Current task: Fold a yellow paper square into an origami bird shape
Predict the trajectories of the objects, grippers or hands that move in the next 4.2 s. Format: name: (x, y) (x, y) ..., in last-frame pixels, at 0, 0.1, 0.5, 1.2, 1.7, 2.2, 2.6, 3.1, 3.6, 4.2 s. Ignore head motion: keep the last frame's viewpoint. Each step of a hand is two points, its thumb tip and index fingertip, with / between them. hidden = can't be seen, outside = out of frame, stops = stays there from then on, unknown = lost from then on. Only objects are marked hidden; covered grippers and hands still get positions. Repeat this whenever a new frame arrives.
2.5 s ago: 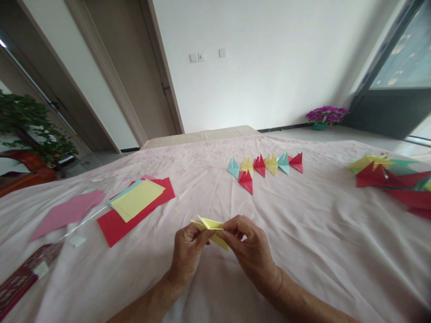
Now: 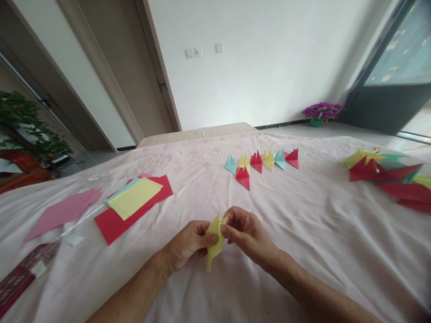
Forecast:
yellow paper origami bird: (215, 240) (215, 241) (211, 244) (209, 219) (214, 216) (216, 217) (217, 220) (219, 225) (216, 224) (221, 216)
left hand: (221, 235)/(222, 242) (220, 238)/(221, 244) (219, 239)/(223, 240) (215, 221)/(215, 225) (207, 222)/(210, 221) (210, 222)/(207, 226) (208, 222)/(202, 228) (212, 225)/(205, 231) (216, 221)/(202, 216) (215, 226)/(213, 218)
right hand: (219, 226)/(225, 228) (219, 228)/(224, 228) (219, 225)/(222, 228) (217, 223)/(215, 225) (226, 219)/(221, 221) (227, 219)/(221, 219) (225, 220)/(219, 218) (219, 226)/(214, 225) (223, 223)/(216, 224) (226, 215)/(221, 214)

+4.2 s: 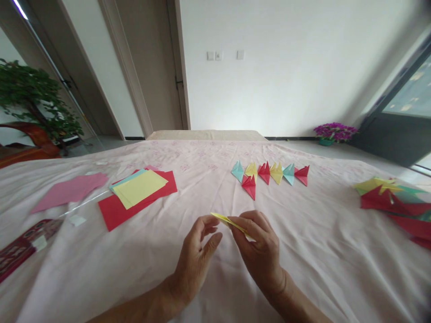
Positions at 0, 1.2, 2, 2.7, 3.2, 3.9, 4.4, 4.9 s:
yellow paper origami bird: (228, 223) (212, 221) (219, 229) (220, 235) (222, 239) stops
left hand: (220, 232)/(219, 223) (217, 222)/(221, 217) (218, 221)/(220, 221) (222, 232)/(221, 233) (221, 233)/(220, 239) (220, 237)/(222, 242) stops
right hand: (234, 222)/(228, 221) (222, 233)/(213, 219) (234, 221)/(226, 223) (232, 225)/(232, 233) (230, 233)/(227, 226) (230, 230)/(229, 233) (230, 229)/(230, 233) (228, 232)/(227, 237)

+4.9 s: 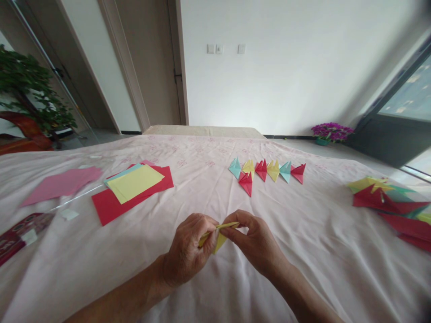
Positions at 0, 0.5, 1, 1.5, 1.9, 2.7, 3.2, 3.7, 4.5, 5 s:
yellow paper origami bird: (219, 234) (218, 232) (219, 233) (221, 237) (213, 220) (217, 226) (214, 228) (214, 227) (216, 227) (216, 221)
left hand: (217, 233)/(220, 236) (217, 228)/(215, 224) (217, 226)/(216, 222) (220, 228)/(221, 226) (210, 210)/(207, 200) (216, 220)/(214, 221) (215, 223)/(208, 224) (214, 218)/(218, 218) (219, 220)/(220, 225) (225, 224)/(221, 229)
right hand: (223, 227)/(222, 232) (224, 225)/(225, 229) (226, 222)/(224, 228) (228, 219)/(226, 226) (227, 218)/(230, 214) (219, 224)/(220, 232) (218, 222)/(220, 229) (219, 222)/(216, 227) (221, 221)/(225, 227) (220, 220)/(224, 225)

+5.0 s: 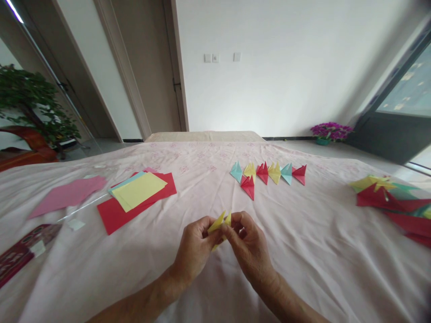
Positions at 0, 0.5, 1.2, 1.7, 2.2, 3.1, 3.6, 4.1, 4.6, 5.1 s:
yellow paper origami bird: (220, 226) (223, 228) (222, 227) (221, 226) (224, 232) (226, 231) (228, 234) (225, 228) (221, 230) (220, 232)
left hand: (229, 229)/(225, 234) (229, 230)/(228, 233) (220, 222)/(223, 230) (219, 219)/(224, 225) (224, 223)/(229, 232) (225, 227)/(230, 234) (226, 229)/(229, 238) (223, 222)/(228, 225) (221, 220)/(223, 226) (220, 222)/(221, 222)
right hand: (224, 225)/(228, 230) (231, 219)/(230, 228) (225, 225)/(229, 233) (225, 224)/(228, 231) (226, 222)/(224, 227) (224, 222)/(228, 231) (228, 219)/(232, 227) (225, 222)/(228, 229) stops

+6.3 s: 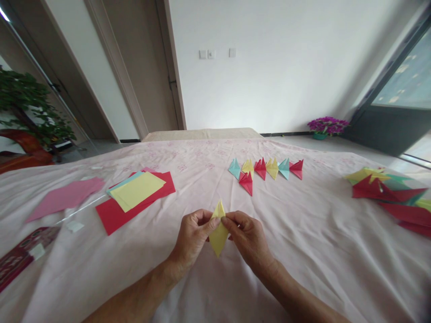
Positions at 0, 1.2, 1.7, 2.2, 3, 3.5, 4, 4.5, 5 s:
right hand: (224, 217)/(221, 225) (226, 218)/(227, 218) (225, 218)/(227, 220) (224, 215)/(224, 220) (223, 213)/(223, 217) (223, 214)/(223, 216) (225, 212)/(223, 218) (219, 217)/(221, 222) (221, 219)/(225, 226)

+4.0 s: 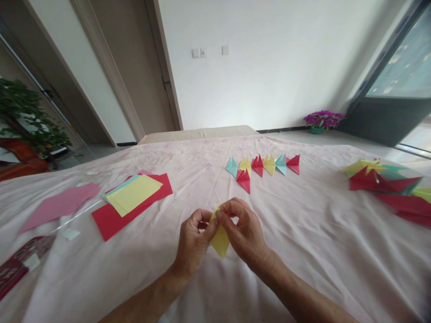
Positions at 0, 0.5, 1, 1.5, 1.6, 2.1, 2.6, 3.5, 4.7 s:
yellow paper origami bird: (220, 233) (217, 230) (216, 228) (213, 233) (213, 234) (215, 226) (216, 225) (209, 230) (209, 229)
left hand: (221, 218)/(216, 224) (213, 214)/(209, 219) (212, 214)/(211, 218) (210, 210)/(209, 218) (208, 208)/(207, 218) (204, 202)/(212, 208) (212, 214)/(216, 218) (203, 220)/(206, 220) (206, 227)/(207, 227)
right hand: (221, 211)/(220, 218) (216, 216)/(217, 222) (217, 219)/(221, 226) (214, 221)/(218, 228) (212, 222)/(218, 228) (217, 213)/(221, 222) (219, 212)/(222, 220) (219, 228)/(206, 224) (214, 224)/(208, 223)

